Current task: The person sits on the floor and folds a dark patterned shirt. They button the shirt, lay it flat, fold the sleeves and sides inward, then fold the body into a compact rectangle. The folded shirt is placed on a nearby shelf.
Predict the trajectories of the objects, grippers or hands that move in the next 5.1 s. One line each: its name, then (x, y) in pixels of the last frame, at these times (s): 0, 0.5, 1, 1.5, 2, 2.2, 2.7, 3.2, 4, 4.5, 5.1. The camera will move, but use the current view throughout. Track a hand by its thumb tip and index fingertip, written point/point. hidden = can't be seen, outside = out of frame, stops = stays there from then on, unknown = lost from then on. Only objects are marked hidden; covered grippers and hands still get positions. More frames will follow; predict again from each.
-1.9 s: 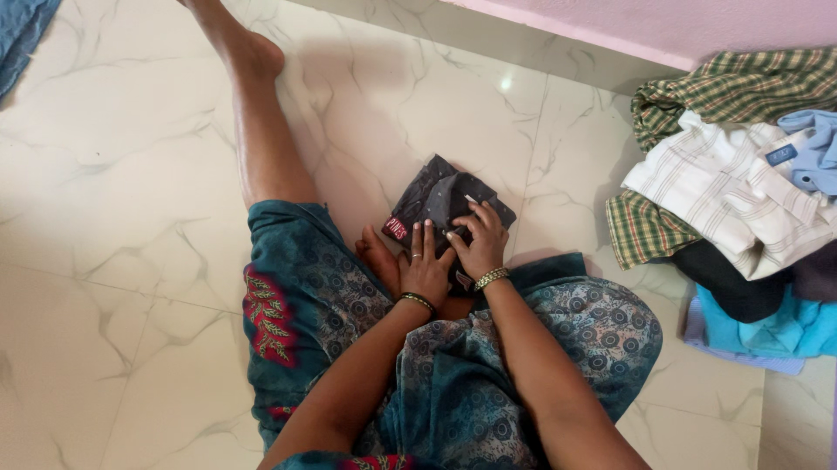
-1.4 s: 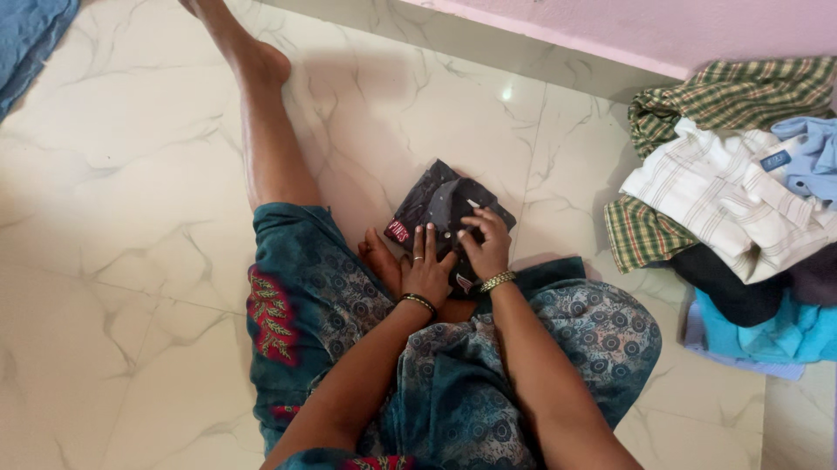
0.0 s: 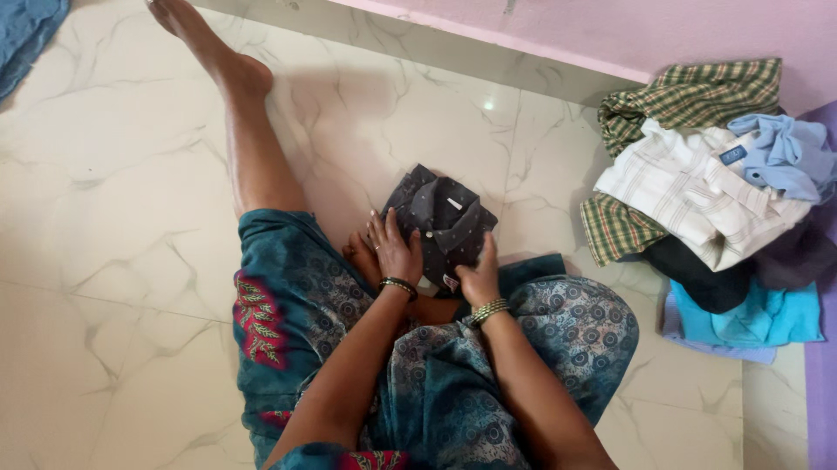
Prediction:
dark patterned shirt: (439, 230) (458, 221) (457, 225) (460, 222) (460, 222) (459, 222) (454, 223) (453, 225) (457, 227) (442, 248) (436, 257)
left hand: (416, 232)/(391, 209) (428, 256)/(422, 227) (435, 264)/(430, 219) (446, 244)/(422, 203) (444, 243)/(408, 190) (436, 240)/(405, 198) (443, 268)/(449, 227) (442, 269)/(448, 229) (423, 237)/(404, 211) (424, 242)/(410, 236) (401, 242)/(399, 232)
right hand: (461, 267)/(485, 233) (488, 243)/(512, 217) (437, 265)/(455, 219) (434, 267)/(453, 223) (434, 274)/(453, 224) (432, 271)/(454, 223) (479, 247)/(479, 221) (485, 240)/(497, 203) (491, 245)/(517, 232) (489, 246)/(490, 238) (479, 249)/(469, 235)

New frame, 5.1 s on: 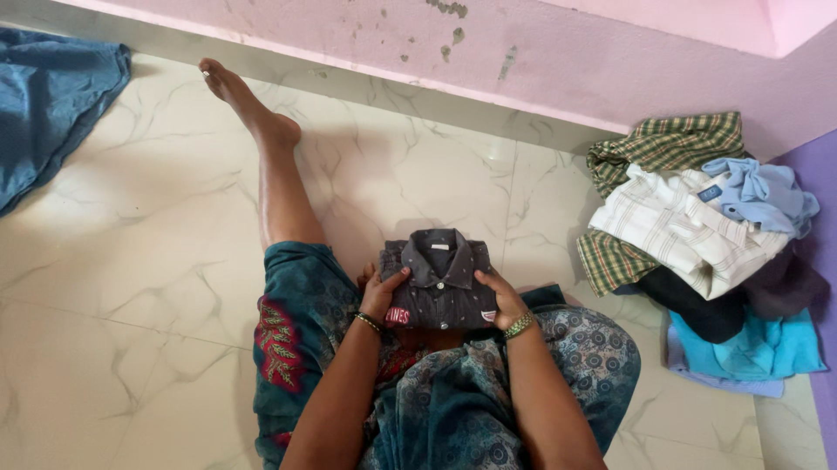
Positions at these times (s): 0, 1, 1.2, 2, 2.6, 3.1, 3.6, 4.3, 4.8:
dark patterned shirt: (438, 282) (457, 240) (461, 194) outside outside outside outside outside outside
left hand: (405, 269)/(404, 261) (404, 270)/(399, 276) (419, 269)/(413, 272) outside unknown
right hand: (476, 274)/(468, 262) (498, 253)/(500, 222) (504, 202)/(504, 169) outside unknown

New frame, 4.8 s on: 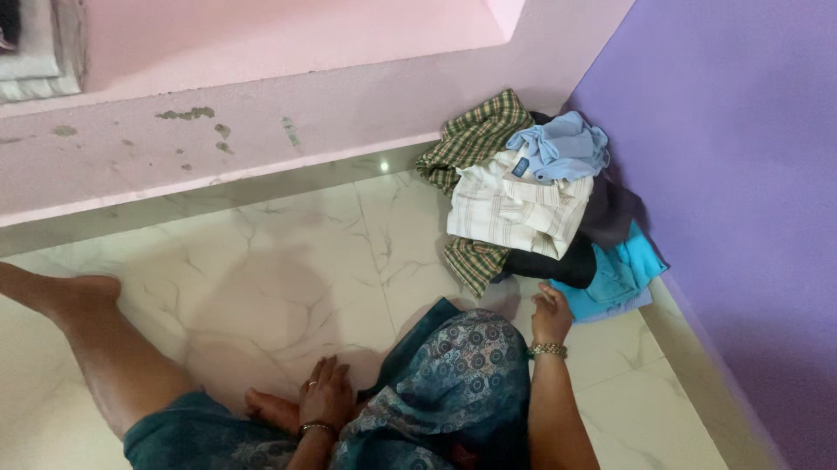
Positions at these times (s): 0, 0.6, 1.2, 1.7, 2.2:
turquoise garment: (617, 273) (617, 273) (622, 271) (649, 239) hidden
right hand: (538, 294)/(539, 285) (560, 282)/(560, 270) (581, 301)/(606, 294) (679, 248)/(677, 247) unknown

